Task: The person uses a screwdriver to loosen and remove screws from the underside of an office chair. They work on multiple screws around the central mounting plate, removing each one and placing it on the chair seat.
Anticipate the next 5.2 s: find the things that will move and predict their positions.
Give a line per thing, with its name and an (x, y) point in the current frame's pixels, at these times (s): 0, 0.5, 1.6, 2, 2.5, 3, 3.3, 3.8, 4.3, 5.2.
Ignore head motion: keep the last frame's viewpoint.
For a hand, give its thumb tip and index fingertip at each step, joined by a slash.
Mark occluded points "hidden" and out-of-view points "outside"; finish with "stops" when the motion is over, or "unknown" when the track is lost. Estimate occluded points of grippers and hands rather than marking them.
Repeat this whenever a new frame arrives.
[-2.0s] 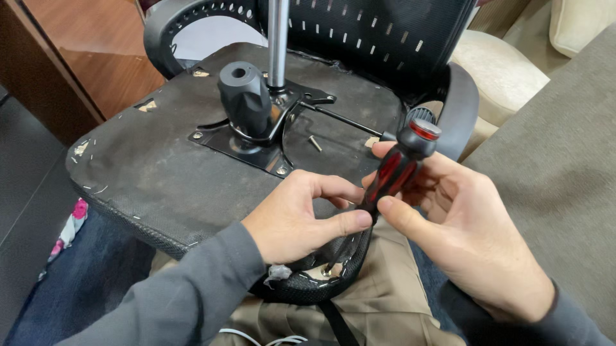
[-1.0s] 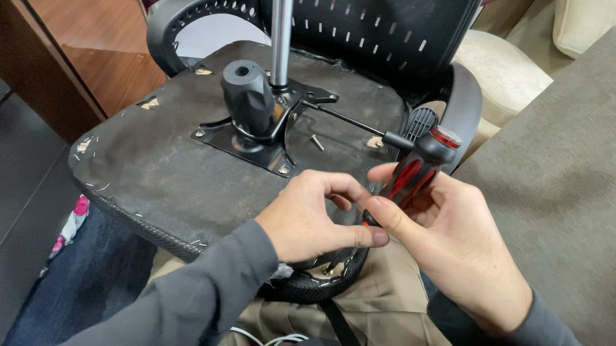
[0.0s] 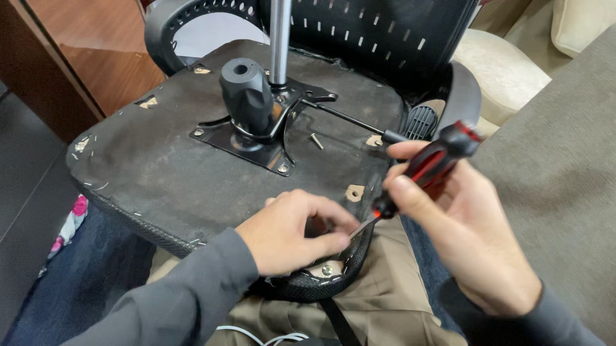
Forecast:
red and black screwdriver: (406, 186) (404, 194) (399, 193) (400, 194) (392, 187) (395, 189) (394, 189) (388, 188) stops
left hand: (346, 245)/(352, 232) (328, 284)/(322, 269) (373, 230)/(376, 210) (378, 222)/(378, 210) (385, 227)/(383, 212) (385, 226)/(379, 209) (386, 234)/(369, 206) (389, 242)/(377, 207) (383, 229)/(375, 211) (382, 235)/(372, 208)
right hand: (395, 186)/(395, 156) (395, 194)/(397, 168) (391, 205)/(389, 166) (383, 204)/(385, 169) (388, 196)/(387, 153) (391, 195)/(388, 151) (381, 196)/(384, 160) (381, 193)/(381, 151) (378, 190)/(380, 149) (368, 202)/(379, 147)

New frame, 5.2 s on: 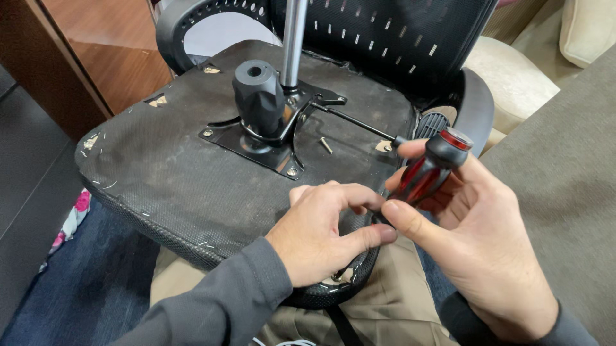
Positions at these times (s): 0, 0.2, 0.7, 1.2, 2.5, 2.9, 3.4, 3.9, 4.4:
left hand: (401, 240)/(389, 213) (394, 249)/(369, 221) (393, 240)/(382, 209) (396, 238)/(386, 213) (392, 229)/(384, 206) (387, 233)/(380, 209) (391, 230)/(378, 206) (396, 240)/(381, 208) (396, 232)/(378, 205)
right hand: (389, 206)/(399, 151) (396, 200)/(395, 171) (396, 193)/(396, 158) (399, 194)/(404, 154) (397, 199)/(394, 150) (395, 204)/(388, 157) (397, 201)/(390, 166) (401, 188)/(398, 166) (404, 187)/(398, 164)

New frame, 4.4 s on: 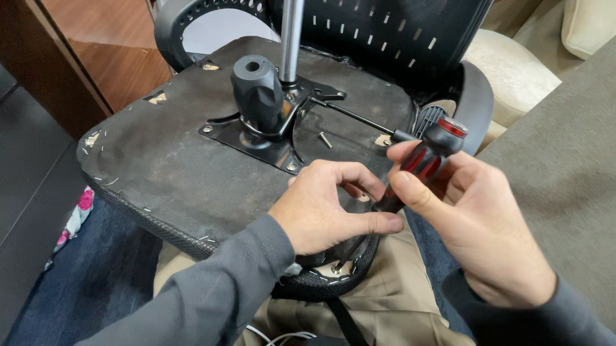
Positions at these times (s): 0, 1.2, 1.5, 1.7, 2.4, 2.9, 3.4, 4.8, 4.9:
red and black screwdriver: (406, 182) (411, 187) (413, 188) (418, 193) (406, 185) (406, 187) (406, 185) (410, 186) (413, 187)
left hand: (394, 227)/(377, 201) (399, 231)/(379, 205) (406, 231)/(391, 203) (403, 243)/(391, 205) (403, 235)/(377, 210) (391, 239)/(378, 208) (399, 233)/(387, 201) (400, 222)/(393, 195) (400, 229)/(386, 200)
right hand: (402, 183)/(397, 160) (402, 192)/(402, 165) (408, 195)/(411, 158) (404, 192)/(408, 152) (402, 197)/(400, 157) (399, 194)/(400, 150) (403, 192)/(402, 148) (408, 184)/(407, 144) (416, 181)/(403, 157)

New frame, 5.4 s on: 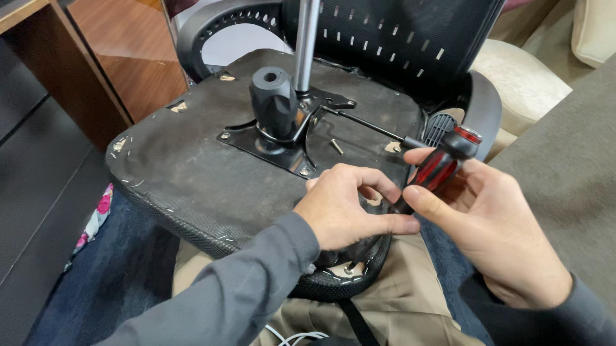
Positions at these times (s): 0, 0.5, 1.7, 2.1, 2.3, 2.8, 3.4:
left hand: (413, 234)/(390, 206) (413, 226)/(402, 207) (407, 241)/(398, 210) (406, 233)/(398, 205) (401, 237)/(390, 207) (403, 244)/(377, 213) (399, 230)/(389, 202)
right hand: (414, 195)/(412, 164) (412, 185)/(414, 160) (413, 201)/(416, 149) (411, 200)/(411, 155) (411, 195)/(407, 167) (407, 194)/(402, 149) (411, 200)/(406, 152)

